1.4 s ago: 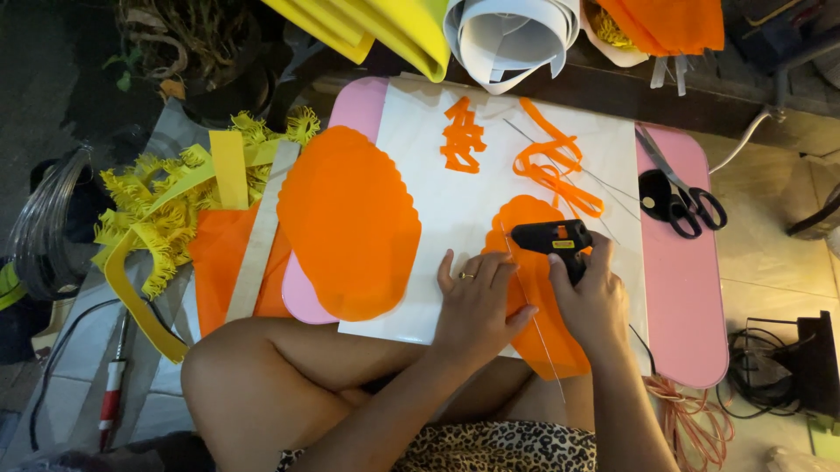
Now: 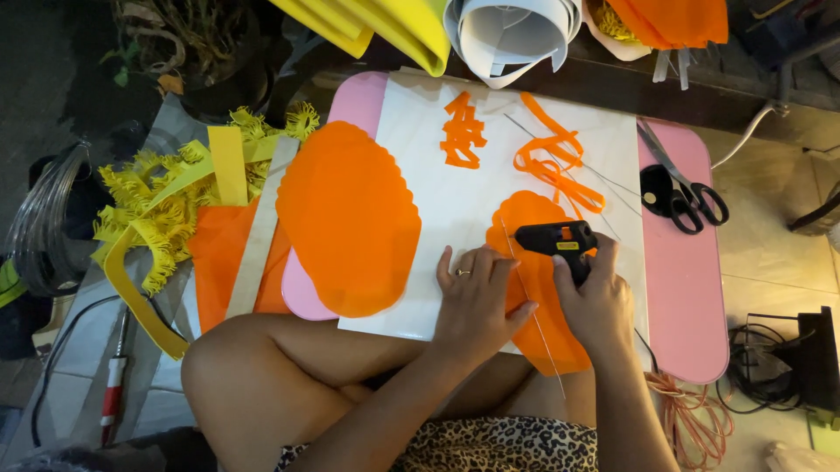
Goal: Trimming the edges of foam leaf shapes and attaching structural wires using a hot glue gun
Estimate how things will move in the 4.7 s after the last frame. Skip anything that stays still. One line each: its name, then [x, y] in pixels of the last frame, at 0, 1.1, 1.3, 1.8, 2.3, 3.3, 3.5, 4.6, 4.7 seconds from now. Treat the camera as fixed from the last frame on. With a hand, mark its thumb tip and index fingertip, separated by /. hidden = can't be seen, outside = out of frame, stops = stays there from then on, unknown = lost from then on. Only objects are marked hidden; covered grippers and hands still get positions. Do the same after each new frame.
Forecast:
black hot glue gun: [560, 241] [566, 243] [564, 242] [567, 241] [574, 261] [672, 270] [683, 280] stops
thin orange foam strip: [551, 125] [551, 125] [551, 125] [551, 125] [551, 125] [551, 125] [551, 125] [627, 409] [572, 370]
right hand: [556, 261]/[586, 244] [561, 262]/[579, 244] [563, 261]/[578, 245] [567, 259]/[584, 243] [571, 279]/[607, 252] [684, 247]/[698, 241] [614, 159]/[611, 158] [607, 366]/[617, 367] [561, 308]/[564, 313]

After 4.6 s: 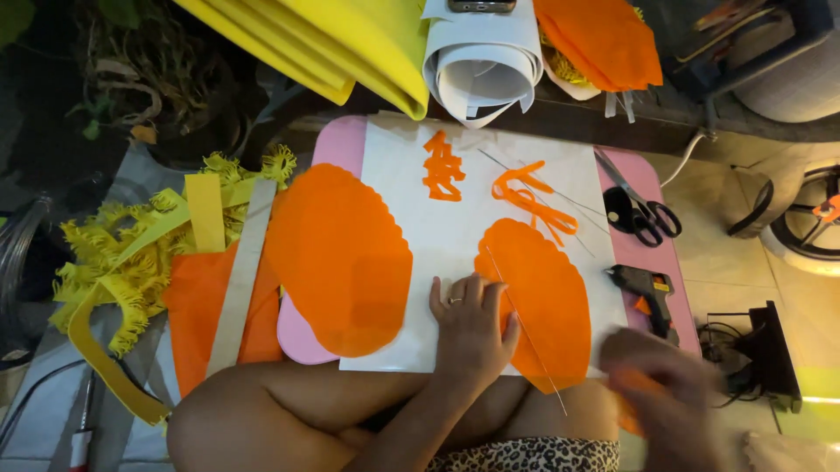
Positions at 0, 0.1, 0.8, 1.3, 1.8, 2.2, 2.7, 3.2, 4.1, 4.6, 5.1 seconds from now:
thin orange foam strip: [627, 414] [570, 383] [521, 313] [520, 323] [520, 323] [522, 332] [527, 335] [529, 336] [533, 334] stops
left hand: [513, 315]/[504, 288] [513, 315]/[504, 290] [505, 320]/[497, 297] [507, 320]/[496, 301] [506, 320]/[498, 303] [506, 320]/[498, 305] [503, 319]/[500, 298] [503, 320]/[501, 299] [505, 322]/[505, 300] [522, 317]/[504, 301] [491, 284]/[485, 281]
right hand: [604, 375]/[613, 375] [553, 325]/[556, 329] [502, 260]/[500, 255] [497, 264]/[500, 262] [495, 263]/[501, 263] [494, 262]/[502, 262] [515, 271]/[490, 253] [507, 281]/[486, 253] [522, 273]/[501, 256] [523, 280]/[490, 262] [530, 277]/[490, 261]

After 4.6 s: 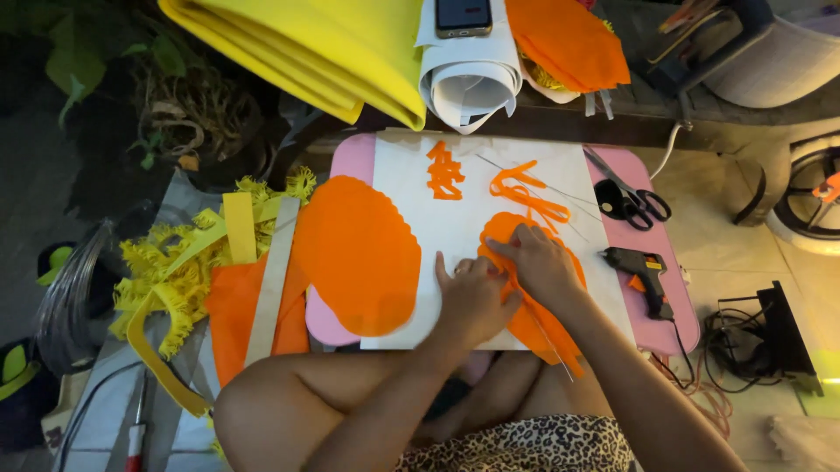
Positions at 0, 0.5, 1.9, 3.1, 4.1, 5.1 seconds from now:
thin orange foam strip: [533, 307] [536, 308] [509, 287] [523, 309] [523, 309] hidden
left hand: [519, 293]/[504, 282] [490, 266]/[486, 265] [476, 257]/[489, 246] [487, 280]/[492, 253] [485, 283]/[491, 253] [489, 276]/[494, 249]
right hand: [522, 265]/[491, 251] [526, 261]/[490, 249] [514, 277]/[491, 257] [509, 273]/[505, 260] [514, 282]/[505, 258] [503, 292]/[500, 264]

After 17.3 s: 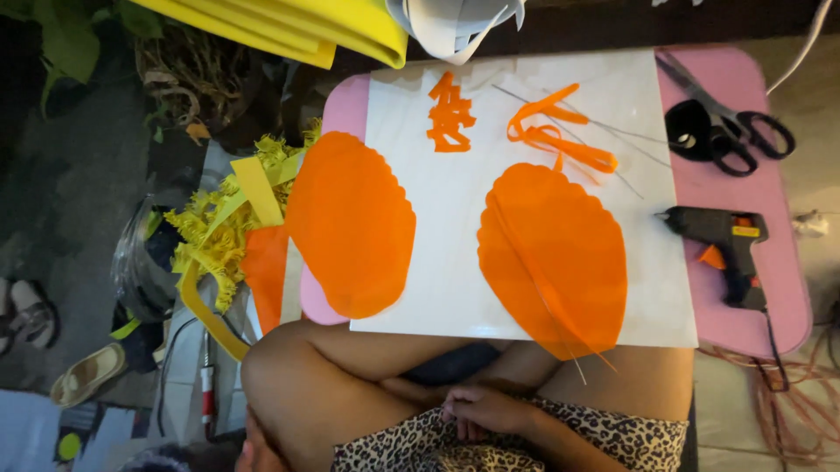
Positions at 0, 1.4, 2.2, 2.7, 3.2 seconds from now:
thin orange foam strip: [542, 285] [542, 285] [535, 263] [541, 262] [541, 284]
left hand: [250, 436]/[251, 415] [519, 237]/[509, 186] [492, 250]/[494, 212] stops

